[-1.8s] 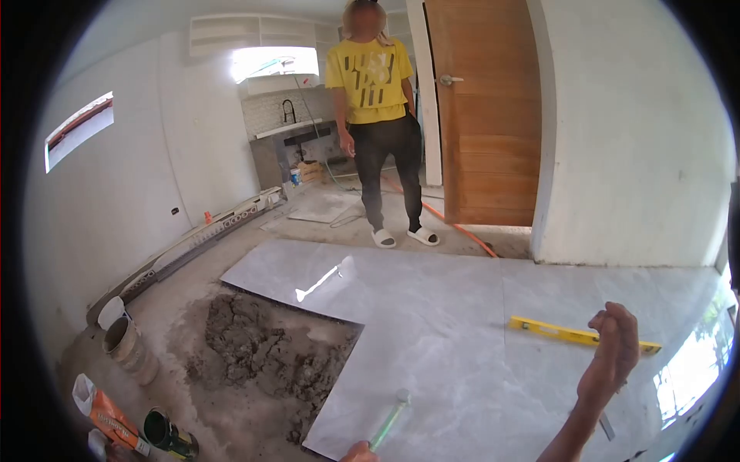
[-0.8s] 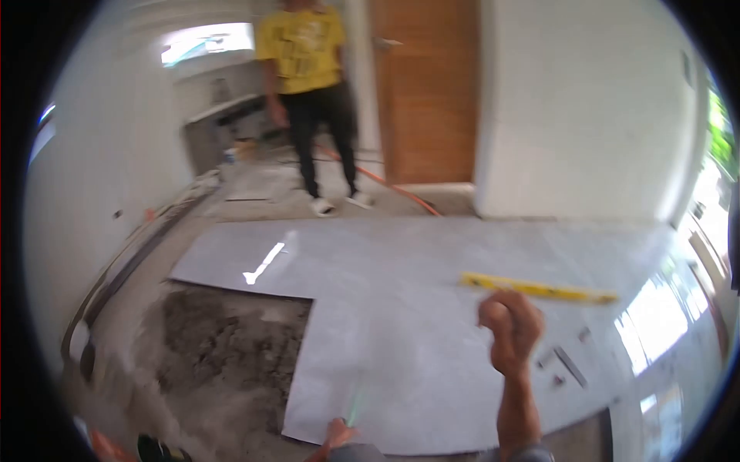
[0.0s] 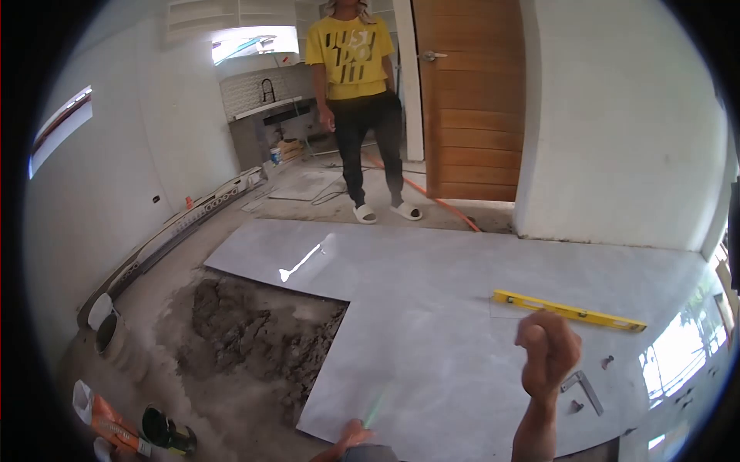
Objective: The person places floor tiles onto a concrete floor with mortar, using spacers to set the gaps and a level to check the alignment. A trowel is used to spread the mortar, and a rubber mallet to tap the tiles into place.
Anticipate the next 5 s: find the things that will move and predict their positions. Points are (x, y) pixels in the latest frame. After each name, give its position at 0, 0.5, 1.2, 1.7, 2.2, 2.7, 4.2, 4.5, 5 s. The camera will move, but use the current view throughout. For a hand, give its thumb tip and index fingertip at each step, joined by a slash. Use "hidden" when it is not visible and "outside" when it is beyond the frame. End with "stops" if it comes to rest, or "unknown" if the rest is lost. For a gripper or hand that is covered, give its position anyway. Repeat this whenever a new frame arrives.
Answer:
green rubber mallet: (376, 407) (382, 399) (385, 393) (390, 392) (390, 392) (390, 377) (369, 356) (374, 351) (407, 385)
left hand: (376, 435)/(361, 431) (376, 434)/(361, 428) (381, 434)/(366, 427) (390, 426)/(374, 426) (386, 428)/(377, 429) (381, 409)/(371, 411) (367, 378)/(358, 385) (376, 378)/(371, 385) (406, 403)/(398, 412)
right hand: (537, 331)/(531, 337) (625, 379)/(671, 359) (615, 370)/(657, 341) (609, 352)/(663, 325) (449, 331)/(458, 308) (407, 370)/(417, 353) (465, 355)/(477, 339) (479, 421)/(487, 395) (484, 433)/(489, 401)

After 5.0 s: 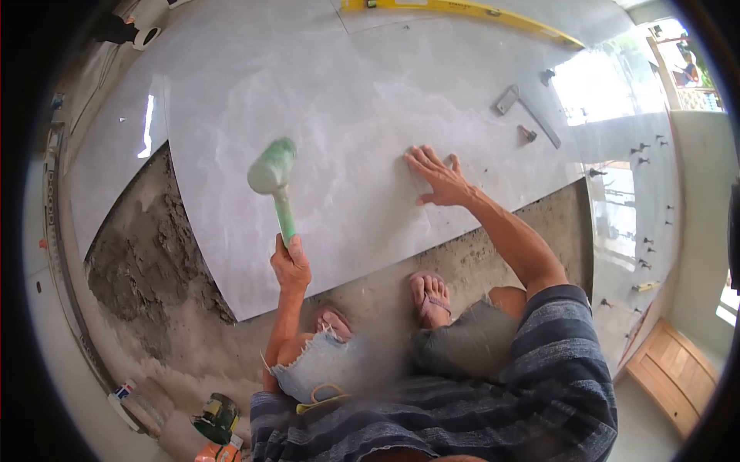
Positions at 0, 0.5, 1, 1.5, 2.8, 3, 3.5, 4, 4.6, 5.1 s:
green rubber mallet: (281, 202) (294, 239) (249, 270) (260, 281) (215, 231) (226, 203) (224, 195) (249, 189) (244, 179) (211, 167)
left hand: (296, 231)/(299, 243) (291, 281)/(297, 288) (265, 302)/(283, 308) (267, 309)/(276, 313) (227, 258)/(242, 263) (230, 236)/(245, 246) (239, 232)/(243, 242) (257, 227)/(263, 236) (252, 211)/(258, 224) (219, 187)/(231, 196)

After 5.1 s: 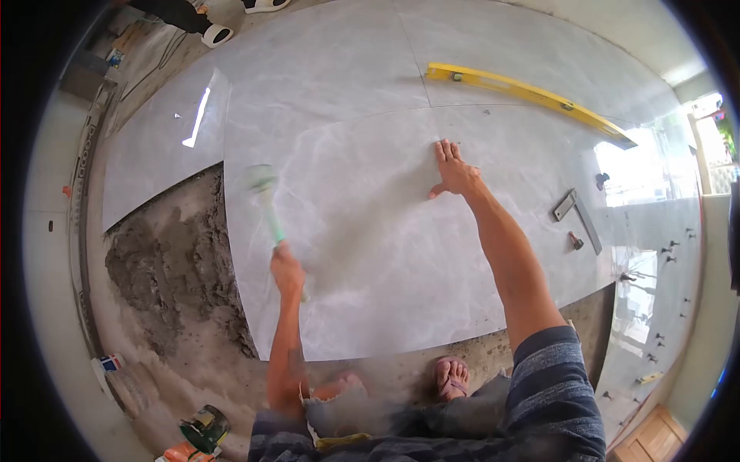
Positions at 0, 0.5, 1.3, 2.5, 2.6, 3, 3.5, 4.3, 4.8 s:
green rubber mallet: (271, 211) (303, 192) (321, 216) (238, 256) (243, 253) (259, 241) (259, 222) (268, 230) (271, 220)
left hand: (278, 240)/(288, 251) (307, 225)/(308, 240) (264, 153)/(242, 149) (258, 282)/(264, 289) (259, 282)/(263, 289) (270, 275)/(268, 287) (267, 260)/(265, 273) (274, 264)/(273, 276) (281, 256)/(277, 266)
right hand: (433, 198)/(439, 142) (437, 184)/(439, 131) (444, 172)/(436, 122) unknown

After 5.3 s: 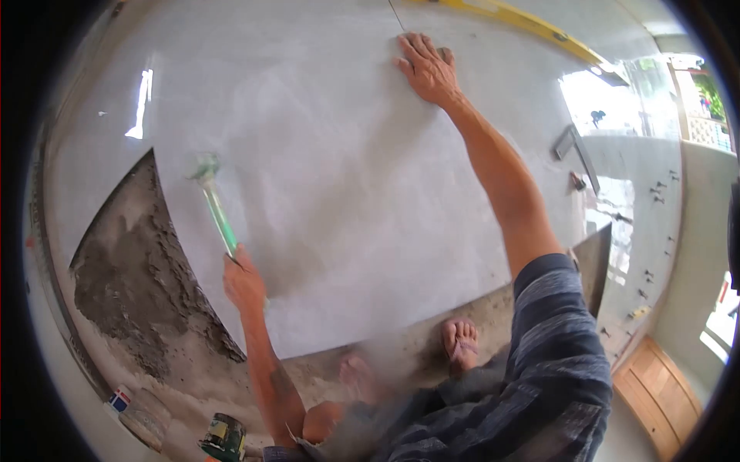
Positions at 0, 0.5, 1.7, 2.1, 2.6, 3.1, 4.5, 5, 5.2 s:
green rubber mallet: (215, 202) (214, 206) (241, 342) (280, 321) (281, 314) (279, 279) (272, 190) (272, 190) (286, 223)
left hand: (239, 245)/(237, 256) (240, 244)/(236, 251) (290, 362)/(297, 356) (309, 350)/(309, 354) (311, 352)/(308, 353) (303, 320)/(301, 329) (206, 131)/(178, 128) (274, 214)/(251, 201) (305, 297)/(291, 292)
right hand: (398, 67)/(403, 40) (471, 243)/(458, 201) (472, 245)/(458, 199) (469, 246)/(462, 198) (480, 284)/(470, 236) (381, 103)/(403, 64) unknown

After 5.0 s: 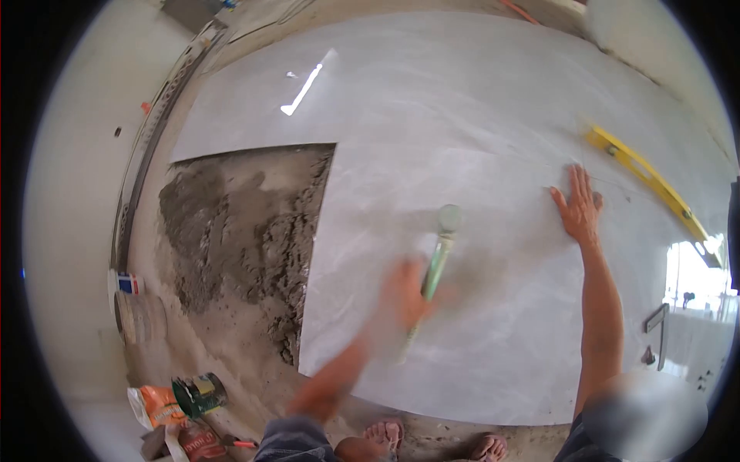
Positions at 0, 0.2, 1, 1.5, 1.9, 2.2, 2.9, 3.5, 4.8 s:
green rubber mallet: (438, 256) (430, 288) (338, 320) (345, 297) (366, 246) (376, 221) (380, 240) stops
trowel with orange handle: (237, 442) (237, 442) (237, 442) (237, 442) (237, 442) (237, 442) (237, 442) (237, 442) (260, 432)
left hand: (430, 277)/(416, 254) (407, 354)/(396, 344) (338, 365)/(332, 368) (336, 339)/(339, 348) (350, 298)/(348, 314) (365, 273)/(360, 289) (337, 387)/(326, 372) (289, 454)/(282, 456) (271, 441)/(280, 445)
right hand: (557, 191)/(575, 168) (520, 212)/(536, 189) (408, 243)/(435, 219) unknown

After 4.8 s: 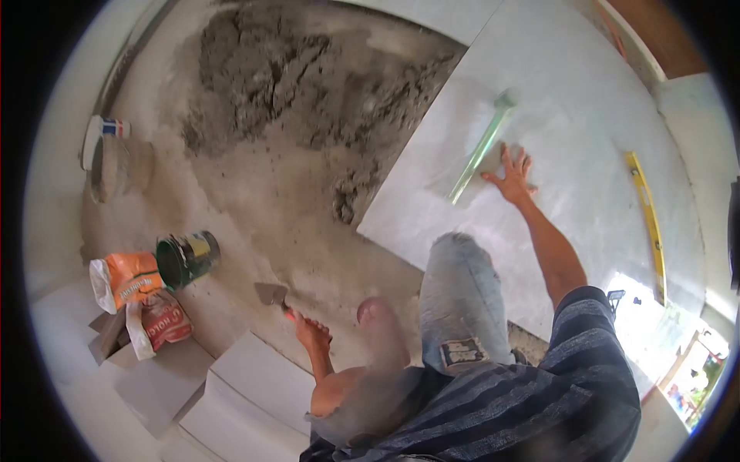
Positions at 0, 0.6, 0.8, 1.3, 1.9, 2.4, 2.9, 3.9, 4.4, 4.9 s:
trowel with orange handle: (281, 304) (409, 86) (443, 52) (460, 44) (363, 189) (313, 264) (334, 232) (346, 163) (363, 131) (398, 115)
left hand: (296, 314)/(304, 320) (383, 101)/(362, 108) (424, 52)/(399, 56) (442, 43)/(423, 44) (348, 194)/(326, 190) (300, 273)/(289, 268) (322, 240)/(313, 237) (325, 179)/(315, 177) (342, 144)/(329, 142) (376, 124)/(362, 121)
right hand: (482, 176)/(504, 146) (488, 177)/(505, 137) (488, 178)/(505, 136) (489, 178)/(507, 136) (489, 176)/(505, 156) (505, 230)/(525, 212) (504, 235)/(526, 216) (504, 238)/(531, 211) (513, 238)/(538, 207) (516, 238)/(541, 201)

